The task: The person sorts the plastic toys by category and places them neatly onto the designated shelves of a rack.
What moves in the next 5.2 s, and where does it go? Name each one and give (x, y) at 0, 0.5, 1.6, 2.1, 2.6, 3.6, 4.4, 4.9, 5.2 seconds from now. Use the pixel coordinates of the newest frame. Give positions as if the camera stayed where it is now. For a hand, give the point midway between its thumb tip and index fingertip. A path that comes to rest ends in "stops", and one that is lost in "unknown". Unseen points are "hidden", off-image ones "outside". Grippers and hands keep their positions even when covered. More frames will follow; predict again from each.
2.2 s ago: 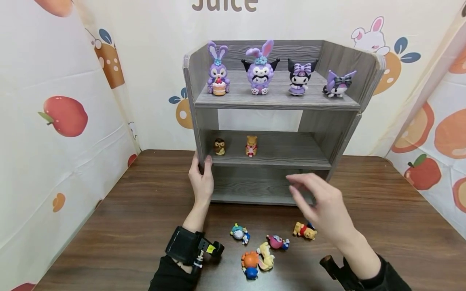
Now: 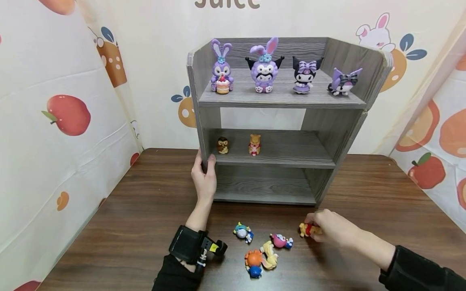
yellow bear figurine in red shirt: (309, 230) (300, 231) (303, 229) (303, 229) (303, 208) (290, 146) stops
right hand: (311, 234) (305, 236) (303, 230) (304, 229) (307, 208) (291, 145) (289, 141) (292, 138) (294, 146)

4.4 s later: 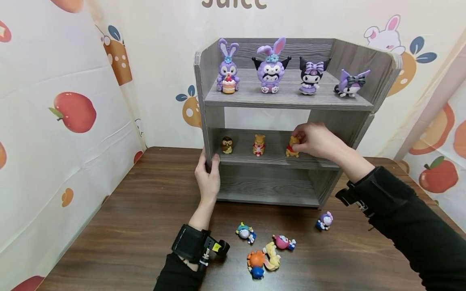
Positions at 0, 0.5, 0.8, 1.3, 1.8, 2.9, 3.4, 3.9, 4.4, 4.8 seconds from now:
pale yellow rabbit figurine: (272, 256) (272, 256) (272, 256) (272, 256) (272, 256) (272, 257) (270, 252) (269, 243) (273, 243) (275, 246)
right hand: (294, 142) (297, 138) (300, 147) (282, 210) (271, 255) (267, 263) (266, 253) (268, 242) (270, 244) (273, 249)

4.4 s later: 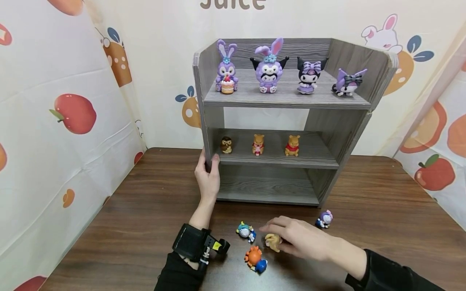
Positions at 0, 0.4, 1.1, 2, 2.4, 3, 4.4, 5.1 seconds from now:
pale yellow rabbit figurine: (273, 242) (274, 245) (276, 243) (282, 232) (301, 209) (324, 161) (321, 150) (324, 146)
right hand: (269, 242) (273, 247) (271, 246) (279, 232) (299, 208) (322, 161) (324, 144) (325, 142)

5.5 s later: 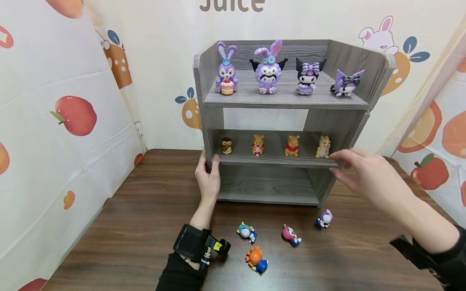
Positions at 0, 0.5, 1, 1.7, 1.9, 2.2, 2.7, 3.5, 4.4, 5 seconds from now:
small figurine with purple hat: (324, 219) (324, 219) (324, 219) (324, 220) (324, 220) (323, 217) (320, 222) (320, 223) (312, 202) (306, 190)
right hand: (335, 167) (338, 197) (331, 213) (326, 218) (327, 218) (325, 217) (321, 222) (319, 227) (312, 205) (309, 191)

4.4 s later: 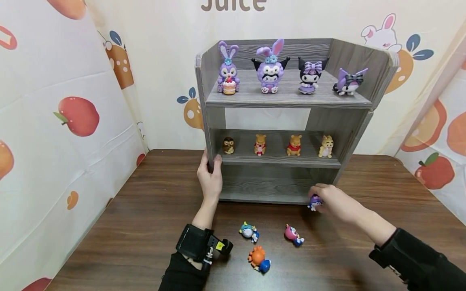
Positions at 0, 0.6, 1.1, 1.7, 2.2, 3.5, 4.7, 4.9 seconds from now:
small figurine with purple hat: (315, 202) (308, 190) (308, 190) (308, 191) (308, 190) (311, 188) stops
right hand: (315, 205) (311, 190) (311, 188) (311, 186) (307, 188) (287, 235) (288, 230) (288, 227)

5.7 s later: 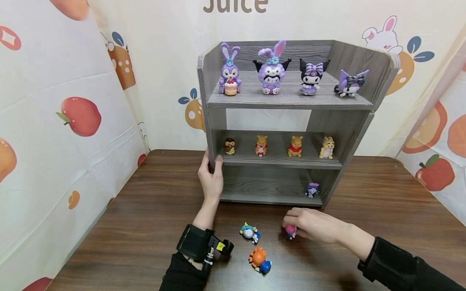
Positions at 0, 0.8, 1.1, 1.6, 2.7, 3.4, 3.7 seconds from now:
small figurine with pink hat: (291, 231) (288, 200) (288, 191) (289, 187) stops
right hand: (290, 233) (287, 202) (287, 193) (288, 187) (289, 184) (255, 215) (249, 221)

